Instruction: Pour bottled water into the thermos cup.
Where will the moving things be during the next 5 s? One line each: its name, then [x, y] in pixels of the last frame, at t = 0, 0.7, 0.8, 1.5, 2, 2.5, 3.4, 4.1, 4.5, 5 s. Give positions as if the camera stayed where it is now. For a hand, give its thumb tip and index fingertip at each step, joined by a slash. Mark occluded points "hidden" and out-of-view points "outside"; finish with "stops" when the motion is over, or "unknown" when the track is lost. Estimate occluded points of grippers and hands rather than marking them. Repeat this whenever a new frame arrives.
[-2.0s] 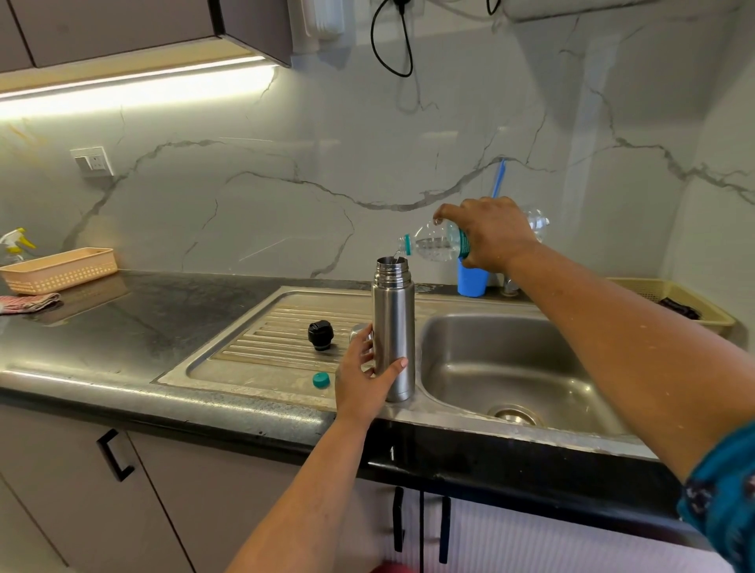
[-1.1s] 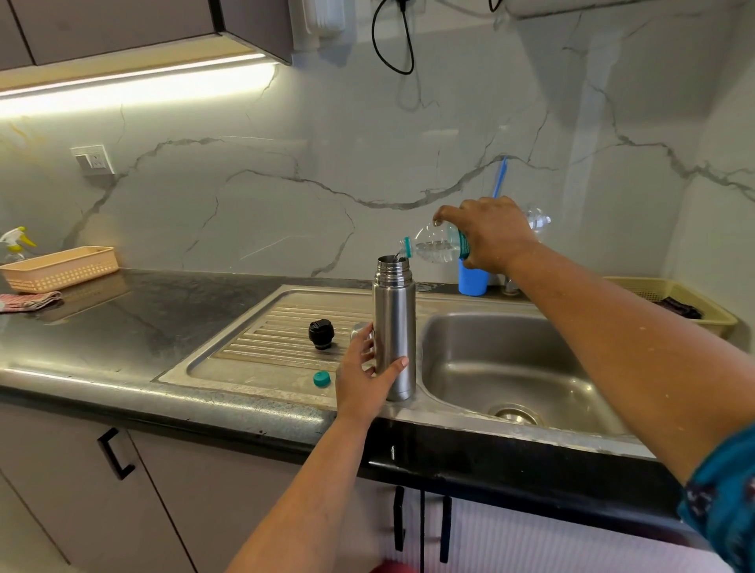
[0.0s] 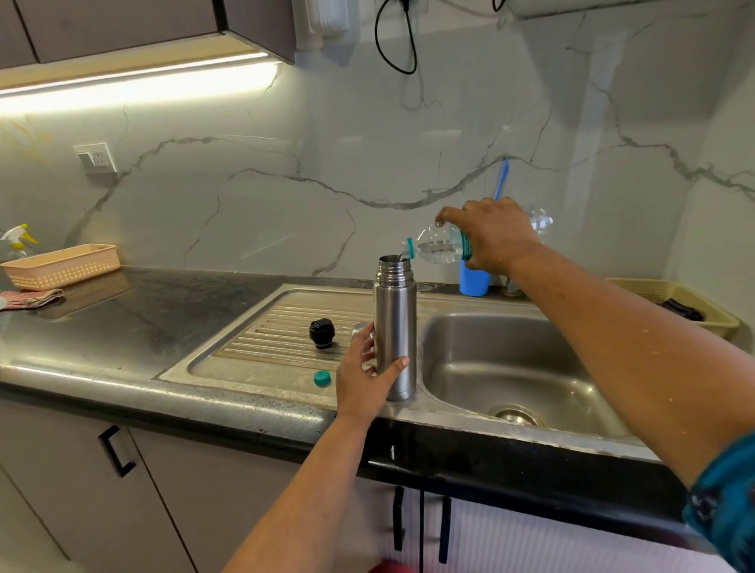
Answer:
clear plastic water bottle with teal label: [472, 240] [471, 238] [471, 238] [471, 237] [471, 236] [470, 233] [469, 230] [456, 210] [439, 195] [434, 184]
right hand: [468, 262]/[443, 218] [466, 259]/[441, 215] [466, 260]/[441, 216] [466, 257]/[441, 214] [466, 254]/[439, 211] [468, 248]/[438, 210] [468, 242]/[435, 208] [449, 210]/[419, 200] [433, 206]/[412, 205] [427, 195]/[402, 189]

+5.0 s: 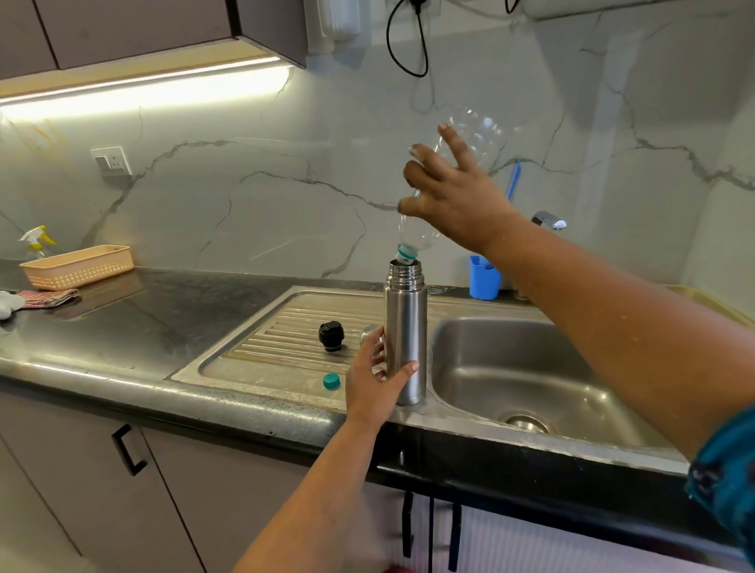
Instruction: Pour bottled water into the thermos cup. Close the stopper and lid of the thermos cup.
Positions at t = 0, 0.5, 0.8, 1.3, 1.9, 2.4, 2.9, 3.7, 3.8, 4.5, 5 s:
clear plastic water bottle with teal label: [446, 188] [491, 273] [483, 360] [474, 371] [477, 375] [495, 414] [495, 380] [250, 325] [236, 304] [284, 270] [293, 267]
small teal bottle cap: [332, 380] [332, 380] [334, 379] [339, 377] [408, 311] [433, 326] [427, 322] [271, 267] [242, 250] [278, 240] [292, 239]
left hand: [417, 365]/[386, 327] [419, 366]/[387, 329] [344, 351]/[332, 340] [349, 368]/[339, 362] [411, 306]/[405, 298] [425, 323]/[435, 303] [427, 301]/[417, 316] [278, 349]/[267, 315] [260, 331]/[254, 305] [297, 286]/[287, 273] [304, 282]/[293, 275]
right hand: [439, 199]/[414, 192] [477, 294]/[472, 244] [458, 356]/[479, 322] [446, 361]/[478, 328] [442, 379]/[465, 321] [448, 401]/[449, 352] [457, 377]/[479, 320] [295, 343]/[304, 337] [306, 371]/[306, 364] [306, 383]/[308, 380] [305, 383]/[305, 376]

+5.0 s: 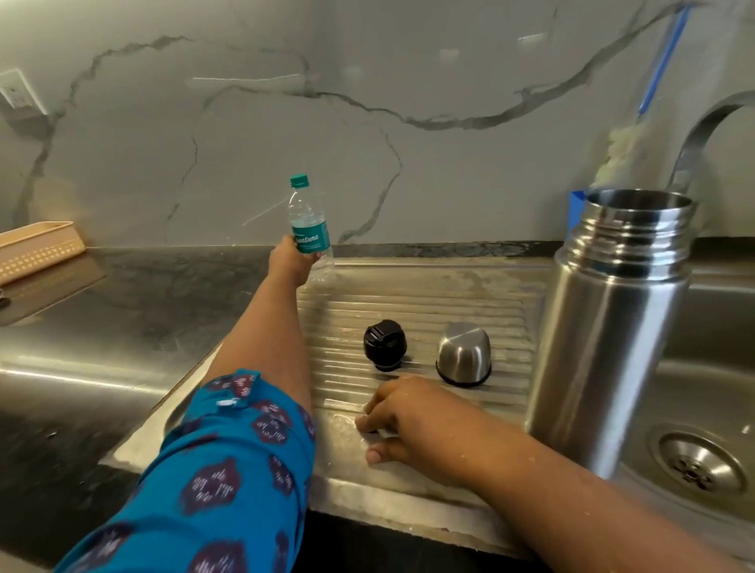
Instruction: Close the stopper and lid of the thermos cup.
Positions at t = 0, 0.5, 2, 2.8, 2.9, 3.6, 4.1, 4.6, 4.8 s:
clear plastic water bottle with teal label: [310, 232] [327, 233] stops
black thermos stopper: [385, 344] [385, 344] [660, 149] [659, 209] [674, 207] [616, 210] [589, 209] [596, 208] [583, 211]
left hand: [321, 252]/[302, 243] [352, 295]/[339, 276] [702, 461]/[522, 338] [641, 436]/[529, 345] [642, 435]/[527, 344] [641, 436]/[526, 345] stops
right hand: [361, 450]/[355, 427] [368, 450]/[363, 427] [702, 183]/[632, 121] [645, 102]/[581, 193] [691, 132]/[582, 154] [611, 203]/[590, 168] [585, 224]/[587, 177] [636, 221]/[574, 182] [612, 225]/[565, 184]

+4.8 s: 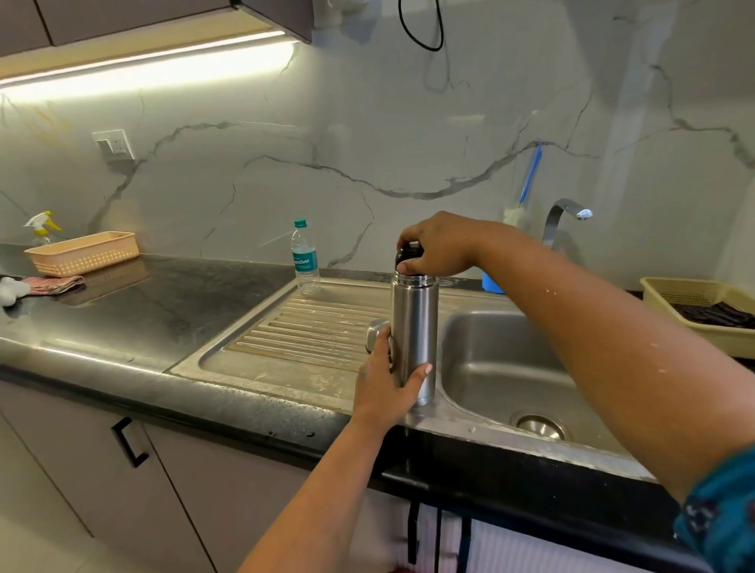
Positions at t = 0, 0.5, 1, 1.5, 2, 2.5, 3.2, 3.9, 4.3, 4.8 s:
steel cup-shaped thermos lid: [377, 336] [377, 336] [377, 336] [377, 336] [377, 331] [389, 225] [414, 263] stops
left hand: [430, 367]/[391, 323] [435, 373]/[400, 339] [437, 373]/[400, 343] [368, 354]/[353, 330] [385, 346]/[374, 327] [404, 241]/[381, 219] [436, 358]/[406, 326] stops
right hand: [397, 264]/[397, 246] [391, 269]/[403, 250] [391, 267]/[406, 240] [469, 348]/[468, 333] [468, 354]/[465, 340] [473, 316]/[474, 302] [406, 266]/[384, 244] [398, 249]/[383, 237] [377, 252]/[411, 244] [395, 258]/[394, 244]

